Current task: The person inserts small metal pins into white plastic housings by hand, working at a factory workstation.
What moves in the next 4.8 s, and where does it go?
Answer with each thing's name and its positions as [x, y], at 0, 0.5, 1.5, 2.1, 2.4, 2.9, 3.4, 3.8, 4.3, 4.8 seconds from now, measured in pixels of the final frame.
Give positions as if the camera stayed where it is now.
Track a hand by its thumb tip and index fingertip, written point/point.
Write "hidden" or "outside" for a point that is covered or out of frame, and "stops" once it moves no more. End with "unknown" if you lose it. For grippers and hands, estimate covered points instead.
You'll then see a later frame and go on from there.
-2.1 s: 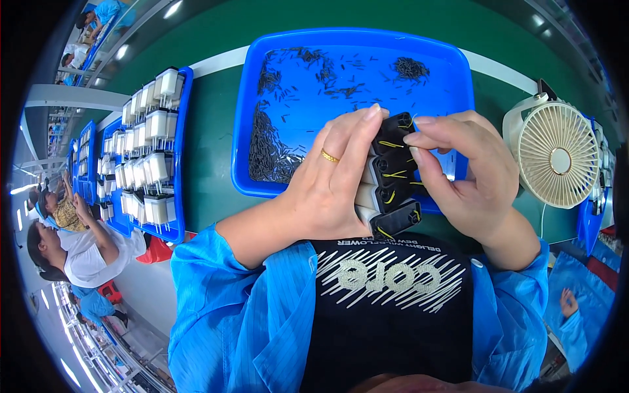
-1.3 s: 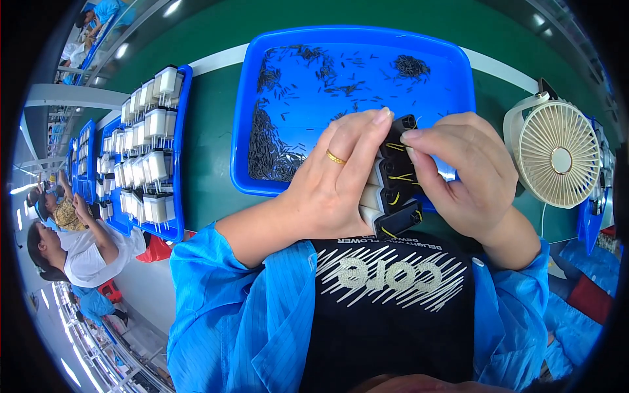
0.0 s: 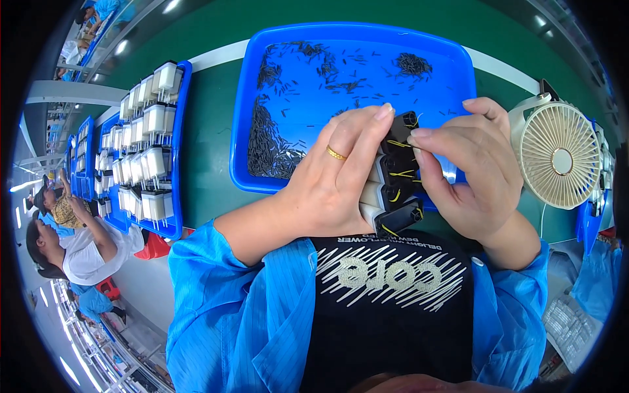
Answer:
bunch of white plastic housings with black caps and yellow wires: [393, 176] [393, 176] [394, 178] [395, 180] [394, 181] [396, 179] [400, 191] [390, 181] [385, 171] [377, 157]
right hand: [428, 146]/[423, 138] [427, 146]/[423, 139] [417, 151]/[422, 142] [416, 152]/[420, 144] [409, 159]/[418, 148] [403, 159]/[412, 150] [413, 156]/[419, 139] [428, 164]/[405, 151] [432, 157]/[413, 130] [411, 142]/[408, 128]

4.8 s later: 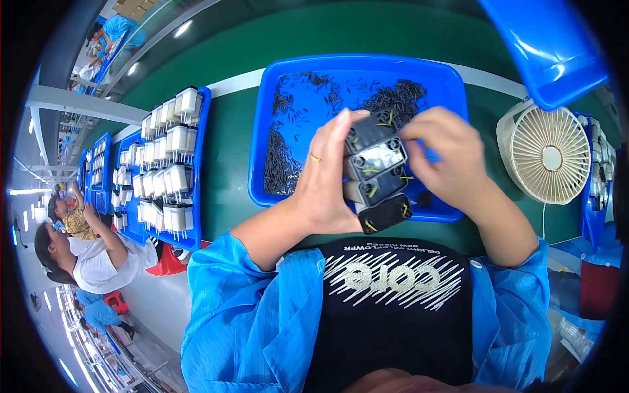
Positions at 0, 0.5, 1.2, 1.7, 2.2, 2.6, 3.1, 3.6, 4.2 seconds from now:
bunch of white plastic housings with black caps and yellow wires: [376, 171] [388, 186] [377, 172] [363, 161] [369, 166] [375, 169] [383, 173] stops
left hand: [389, 214]/[346, 108] [396, 209]/[374, 120] [390, 207]/[350, 108] [380, 210]/[322, 99] [390, 216]/[330, 100] [390, 219]/[341, 104] [396, 205]/[355, 113] [392, 206]/[359, 116] [390, 204]/[361, 118]
right hand: [407, 157]/[404, 145] [408, 178]/[387, 158] [431, 138]/[417, 122] [413, 161]/[415, 154] [428, 128]/[424, 115] [416, 177]/[422, 164] [420, 193]/[416, 178] [426, 202]/[415, 176] [423, 203]/[416, 180]

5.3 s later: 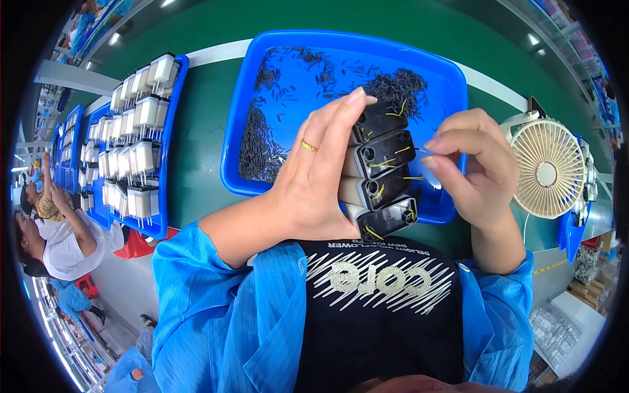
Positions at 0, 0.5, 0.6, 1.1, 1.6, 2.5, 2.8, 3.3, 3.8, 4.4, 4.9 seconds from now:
bunch of white plastic housings with black caps and yellow wires: [381, 167] [383, 172] [382, 172] [385, 177] [390, 194] [360, 150] [369, 150] [377, 161] [384, 168] stops
left hand: [385, 210]/[364, 92] [381, 209]/[372, 100] [382, 211]/[371, 101] [384, 211]/[379, 104] [388, 220]/[400, 126] [373, 204]/[328, 79] [381, 198]/[345, 78] [381, 185]/[362, 86] [386, 197]/[376, 96] [386, 198]/[379, 98] [377, 183]/[383, 103]
right hand: [418, 158]/[427, 144] [415, 159]/[421, 151] [415, 159]/[422, 153] [415, 166]/[422, 158] [415, 179]/[429, 166] [408, 167]/[406, 159] [409, 154]/[411, 147] [419, 159]/[414, 151] [418, 151]/[416, 136] [419, 155]/[417, 141] [414, 172]/[407, 146]

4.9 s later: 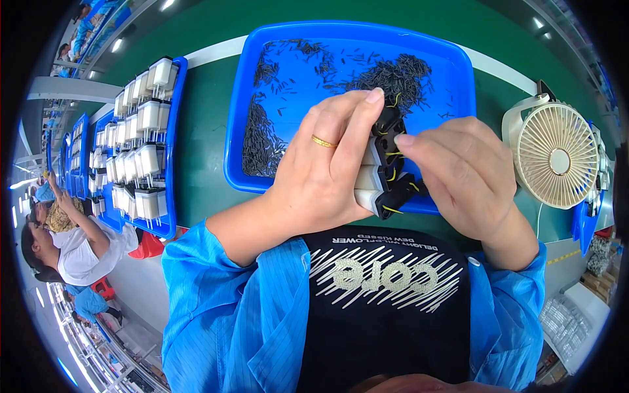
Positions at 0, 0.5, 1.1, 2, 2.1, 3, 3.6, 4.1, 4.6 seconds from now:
bunch of white plastic housings with black caps and yellow wires: [385, 157] [381, 153] [381, 155] [389, 166] [388, 166] [360, 128] [357, 130] [345, 127] [336, 115]
left hand: [382, 174]/[380, 90] [365, 161]/[377, 87] [378, 167]/[377, 88] [395, 186]/[381, 98] [394, 186]/[380, 97] [376, 168]/[315, 57] [373, 172]/[308, 55] [334, 137]/[359, 85] [368, 177]/[311, 50]
right hand: [419, 162]/[408, 134] [406, 163]/[400, 139] [402, 155]/[397, 134] [397, 168]/[398, 120] [396, 166]/[397, 118] [401, 148]/[398, 141] [430, 132]/[423, 118] [378, 194]/[367, 186] [416, 152]/[411, 138]

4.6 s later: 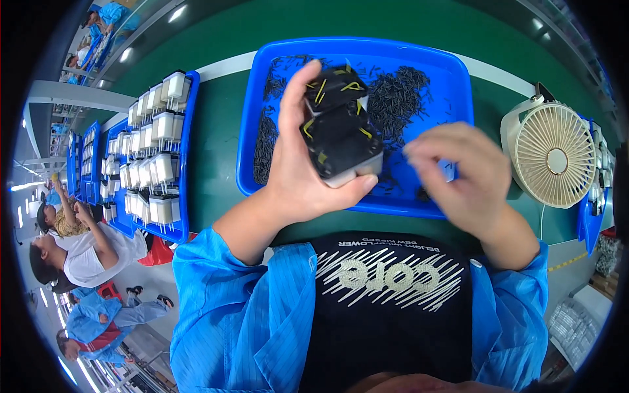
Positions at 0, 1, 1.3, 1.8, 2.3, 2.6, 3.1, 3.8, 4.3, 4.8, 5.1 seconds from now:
bunch of white plastic housings with black caps and yellow wires: [339, 126] [374, 149] [374, 148] [374, 147] [373, 147] [374, 149] [378, 156] [382, 167] [382, 169] [383, 167] [380, 163]
left hand: [370, 182]/[316, 66] [376, 179]/[355, 84] [377, 179]/[354, 84] [383, 179]/[359, 86] [376, 191]/[354, 86] [376, 198]/[356, 89] [384, 198]/[364, 91] [392, 199]/[381, 102] [389, 204]/[381, 104] [392, 196]/[387, 116] [389, 200]/[373, 110]
right hand: [414, 158]/[407, 144] [423, 142]/[413, 118] [427, 140]/[420, 112] [415, 154]/[409, 129] [409, 156]/[412, 147] [410, 160]/[410, 149] [408, 175]/[412, 161] [406, 180]/[417, 167] [414, 189]/[413, 179] [411, 184]/[422, 171] [408, 171]/[417, 155]

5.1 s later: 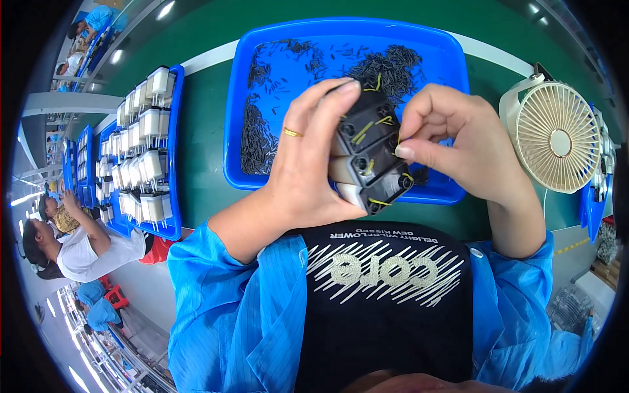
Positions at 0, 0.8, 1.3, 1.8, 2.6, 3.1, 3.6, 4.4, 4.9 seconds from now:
bunch of white plastic housings with black caps and yellow wires: [369, 146] [346, 126] [361, 131] [364, 138] [364, 140] [364, 140] [365, 138] [352, 124] [357, 126]
left hand: [382, 187]/[357, 89] [364, 174]/[309, 66] [372, 173]/[343, 68] [386, 169]/[367, 88] [384, 168]/[373, 91] [378, 166]/[374, 91] [377, 163]/[373, 88] [352, 147]/[345, 72] [345, 146]/[359, 79]
right hand: [399, 155]/[408, 136] [391, 146]/[390, 138] [417, 124]/[413, 114] [396, 154]/[384, 142] [394, 156]/[385, 146] [394, 156]/[387, 144] [399, 161]/[390, 148] [390, 167]/[385, 141] [390, 157]/[394, 144]

